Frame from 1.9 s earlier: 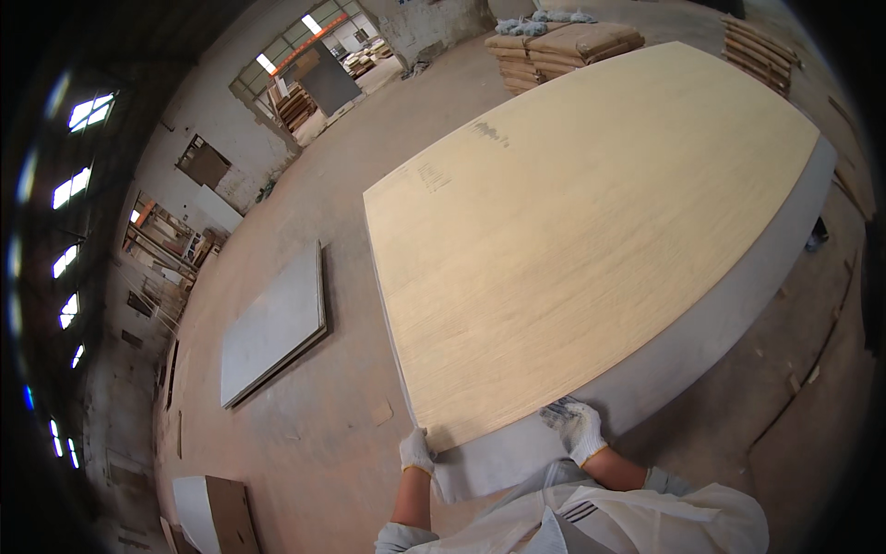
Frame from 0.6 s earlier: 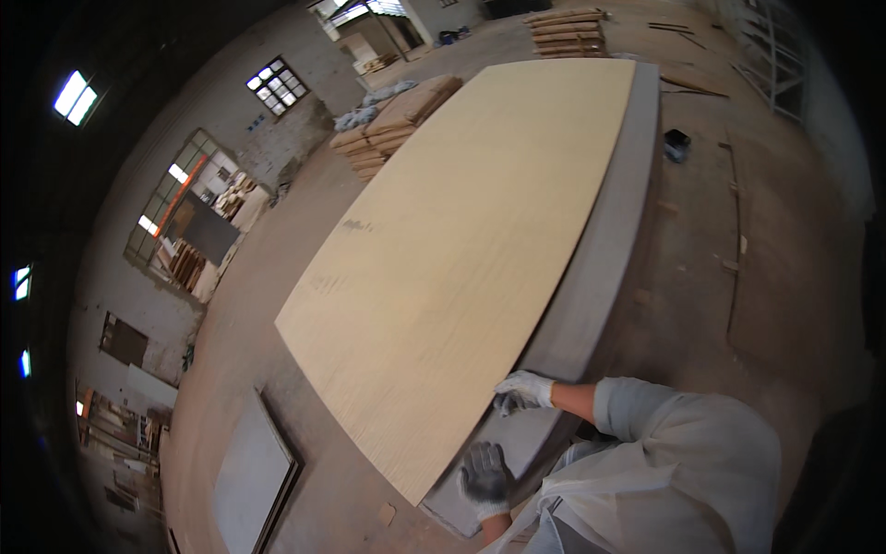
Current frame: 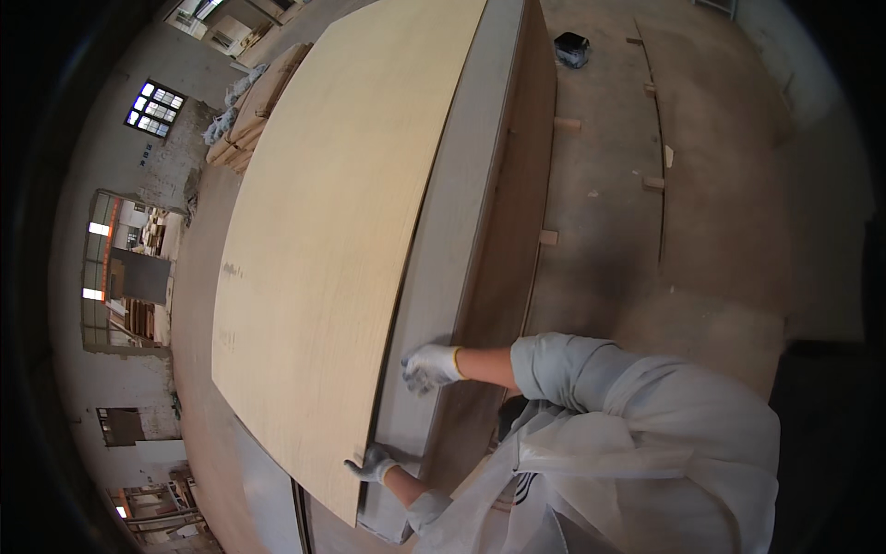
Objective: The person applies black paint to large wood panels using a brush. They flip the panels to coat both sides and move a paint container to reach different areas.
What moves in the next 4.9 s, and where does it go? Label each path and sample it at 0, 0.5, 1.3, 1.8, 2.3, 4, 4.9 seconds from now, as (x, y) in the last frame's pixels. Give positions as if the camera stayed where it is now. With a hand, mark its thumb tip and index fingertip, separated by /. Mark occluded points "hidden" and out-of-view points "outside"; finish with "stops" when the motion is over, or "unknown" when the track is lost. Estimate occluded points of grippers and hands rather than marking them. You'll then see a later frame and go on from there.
large light wood panel: (332, 235) (353, 186) (351, 130) (372, 96) (371, 106) (354, 197) (347, 184)
left hand: (341, 461)/(341, 448) (356, 463)/(351, 455) (404, 261)/(405, 251) (391, 296)/(393, 294) (427, 282)/(423, 284) (444, 248)/(446, 256) (438, 253)/(438, 259)
right hand: (405, 375)/(405, 369) (416, 243)/(412, 254) (440, 205)/(428, 221) (460, 51)/(459, 62) (481, 59)/(481, 65) (504, 53)/(507, 71) (490, 48)/(488, 61)

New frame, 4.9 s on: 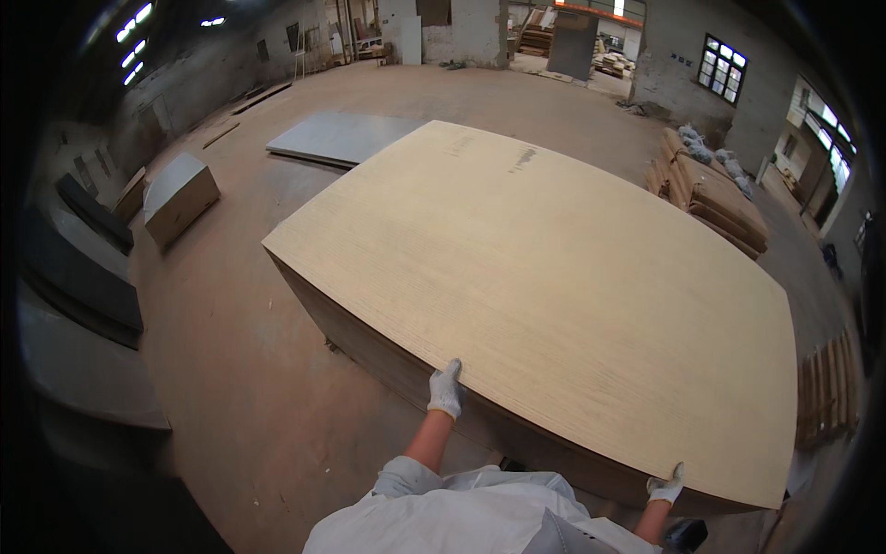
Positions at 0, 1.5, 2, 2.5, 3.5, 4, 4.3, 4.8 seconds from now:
large light wood panel: (568, 284) (590, 289) (581, 285) (663, 352) (736, 363) stops
left hand: (458, 359)/(456, 359) (457, 366)/(458, 361) (464, 364)/(465, 373) (585, 448)/(582, 439) (701, 544)/(711, 537) (663, 537)/(657, 531) (658, 533)/(654, 531) (673, 539)/(669, 538)
right hand: (685, 463)/(675, 456) (679, 467)/(676, 457) (677, 465)/(670, 461) (583, 536)/(580, 534) outside outside outside outside

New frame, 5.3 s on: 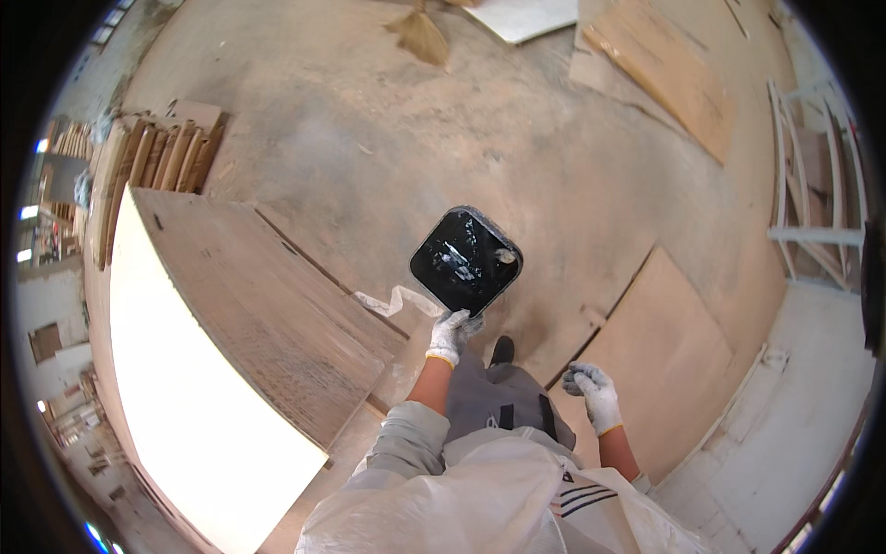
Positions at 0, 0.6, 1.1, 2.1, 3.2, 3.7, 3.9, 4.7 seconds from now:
black square paint bucket: (465, 262) (358, 88) (233, 98) (99, 287) (113, 306) stops
wide black paint brush: (504, 256) (401, 76) (261, 88) (95, 283) (88, 295) (151, 325) (191, 352) (240, 477)
left hand: (464, 312)/(466, 304) (357, 144)/(359, 145) (248, 125)/(252, 137) (105, 295)/(116, 295) (123, 330)/(141, 327) (347, 448)/(366, 457) (345, 443)/(362, 438) (350, 437)/(358, 433)
right hand: (577, 375)/(571, 368) (443, 86)/(436, 79) (277, 77)/(279, 78) (101, 262)/(103, 262) (87, 280)/(90, 289) (139, 285)/(141, 300) (178, 310)/(182, 325) (233, 439)/(237, 447)

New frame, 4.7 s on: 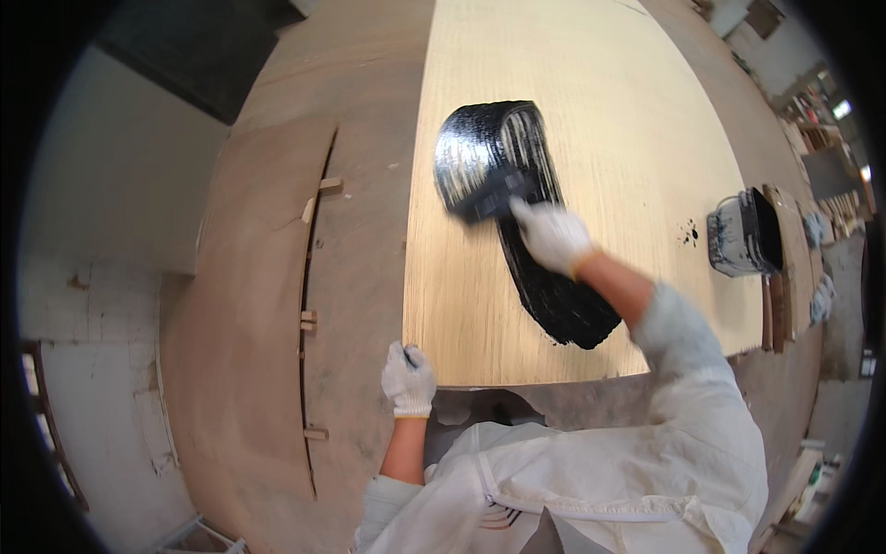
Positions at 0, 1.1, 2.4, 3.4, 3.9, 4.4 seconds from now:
wide black paint brush: (494, 198) (578, 223) (505, 162) (449, 169) (446, 116) (445, 96)
left hand: (408, 350)/(405, 354) (318, 321)/(320, 321) (274, 270)/(278, 272) (269, 361)/(273, 362) (293, 437)/(298, 438) (308, 440)/(312, 440)
right hand: (529, 227)/(520, 207) (593, 262)/(601, 249) (543, 176)/(523, 160) (496, 153)/(469, 154) (486, 103)/(468, 103) (474, 82)/(464, 80)

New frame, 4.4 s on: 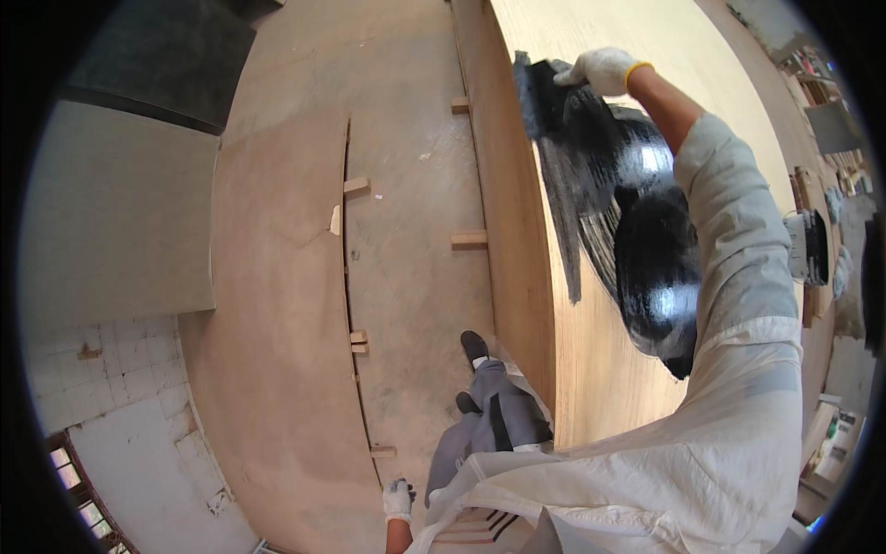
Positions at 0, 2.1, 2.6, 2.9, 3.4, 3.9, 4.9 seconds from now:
wide black paint brush: (543, 94) (572, 365) (657, 287) (601, 378) (578, 402) (571, 406) (626, 410)
left hand: (402, 479)/(404, 478) (567, 497)/(566, 492) (612, 494)/(613, 490) (622, 491)/(621, 488) (651, 472)/(650, 469) stops
right hand: (582, 82)/(565, 76) (608, 365)/(588, 345) (687, 277)/(665, 267) (640, 349)/(613, 355) (599, 364)/(578, 389) (595, 363)/(570, 389) (643, 389)/(628, 390)

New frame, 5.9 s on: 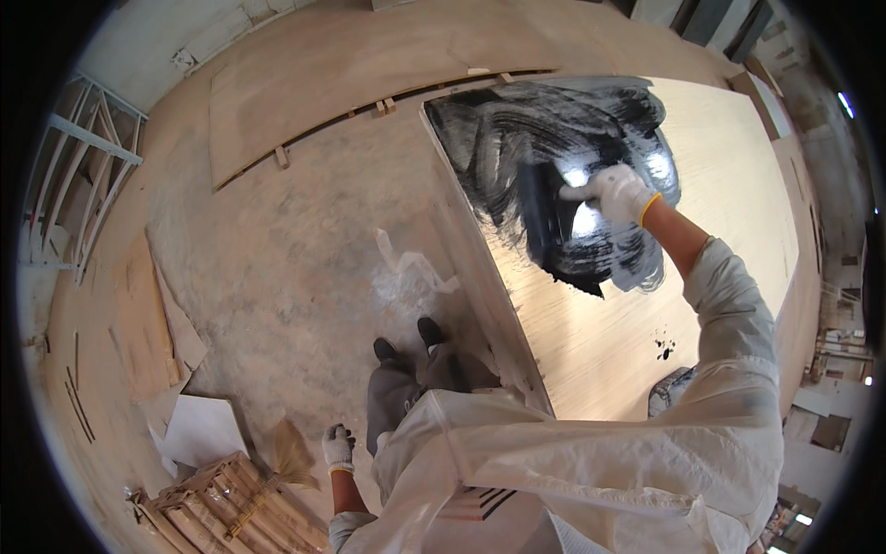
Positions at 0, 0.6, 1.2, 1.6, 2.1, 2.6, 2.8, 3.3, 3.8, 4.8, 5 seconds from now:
wide black paint brush: (544, 204) (536, 261) (537, 256) (523, 260) (519, 261) (530, 254) (500, 190) (543, 176) (539, 263) (569, 286) (558, 359)
left hand: (339, 423)/(342, 421) (353, 448)/(355, 445) (352, 446)/(355, 444) (354, 448)/(357, 446) (346, 444)/(348, 443) (362, 449)/(364, 447) (350, 452)/(353, 450) (353, 443)/(354, 441) (358, 433)/(360, 431) (357, 446)/(359, 443) (359, 452)/(361, 449)
right hand: (593, 203)/(570, 194) (589, 248)/(555, 250) (583, 242)/(552, 239) (561, 248)/(544, 249) (565, 241)/(538, 244) (564, 232)/(545, 235) (535, 175)/(511, 174) (600, 168)/(558, 160) (581, 250)/(553, 253) (616, 275)/(586, 273) (609, 350)/(578, 354)

